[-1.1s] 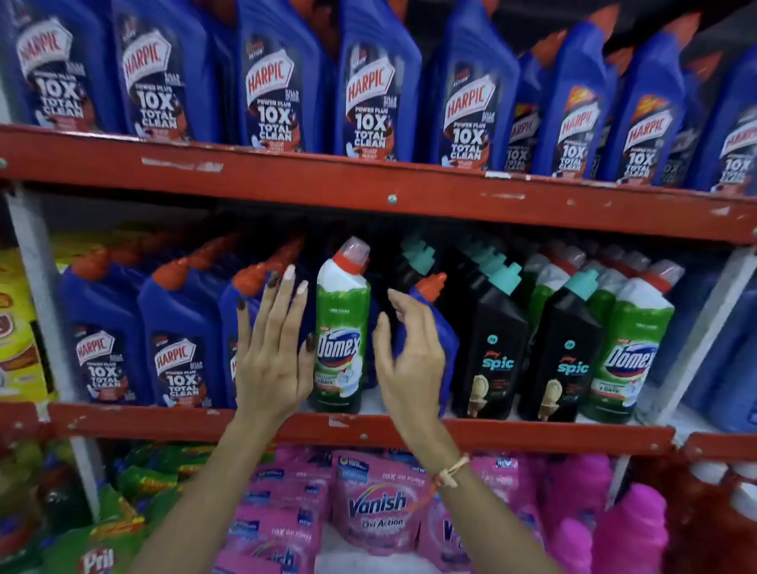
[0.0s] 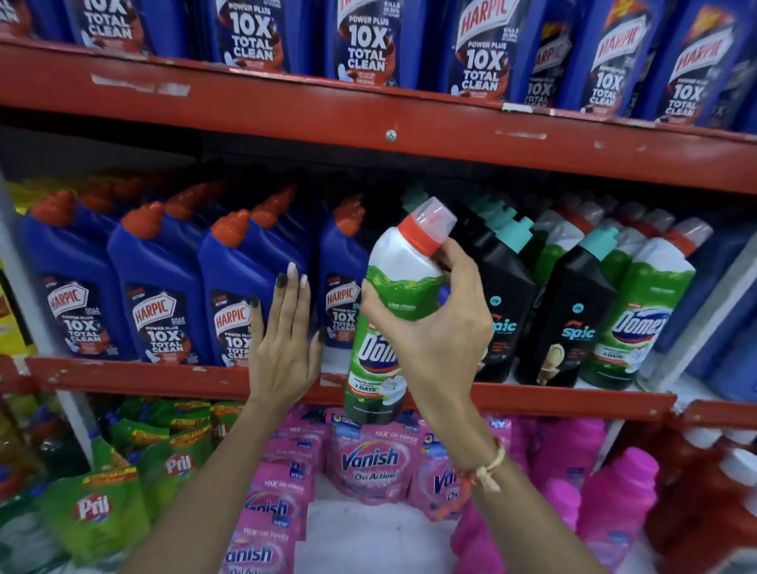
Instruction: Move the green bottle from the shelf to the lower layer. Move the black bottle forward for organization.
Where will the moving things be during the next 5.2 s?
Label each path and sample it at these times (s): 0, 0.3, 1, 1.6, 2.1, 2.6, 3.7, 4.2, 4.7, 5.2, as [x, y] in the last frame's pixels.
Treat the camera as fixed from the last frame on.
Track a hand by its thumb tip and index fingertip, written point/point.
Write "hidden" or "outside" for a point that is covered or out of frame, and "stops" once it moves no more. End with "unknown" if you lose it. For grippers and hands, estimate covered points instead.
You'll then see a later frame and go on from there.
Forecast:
green Domex bottle: [394, 317] [398, 426] [386, 506] [398, 479] stops
black Spic bottle with teal cap: [568, 314] [568, 314] [568, 314] [568, 314] [568, 314] [568, 314] [568, 314] [573, 310] [566, 275] [416, 299]
small blue Harpic bottle: [423, 305] [423, 305] [423, 305] [423, 305] [423, 305] [403, 299] [346, 295] stops
left hand: [319, 319]/[297, 273] [312, 321]/[296, 277] [309, 323]/[293, 280] [309, 323]/[298, 278] [310, 324]/[300, 278] [311, 324]/[300, 279] [330, 328]/[315, 276] [363, 318]/[344, 271] [361, 318]/[345, 272] [352, 320]/[342, 273]
right hand: [370, 280]/[438, 238] [368, 403]/[424, 357] [360, 498]/[402, 461] [460, 338]/[477, 327] [461, 291]/[515, 268] [380, 280]/[421, 260] [509, 261]/[536, 248] [544, 302]/[608, 300] [538, 262]/[621, 246] [386, 290]/[458, 271]

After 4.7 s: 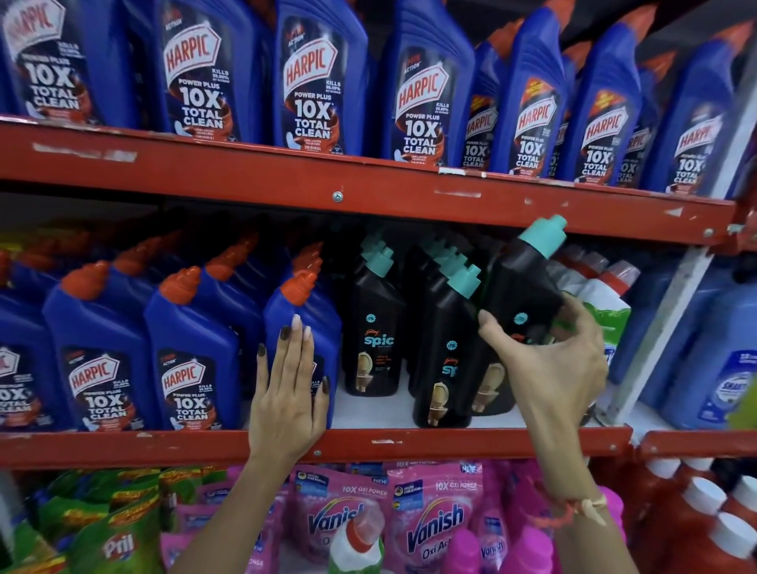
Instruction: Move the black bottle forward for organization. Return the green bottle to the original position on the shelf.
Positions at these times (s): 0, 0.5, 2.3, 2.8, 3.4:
green Domex bottle: [357, 550] [357, 550] outside [431, 488] [543, 343]
black Spic bottle with teal cap: [511, 322] [374, 349] stops
right hand: [484, 311]/[559, 292] [343, 342]/[415, 318] outside/[378, 557] [403, 480]/[446, 446] [521, 321]/[559, 323]

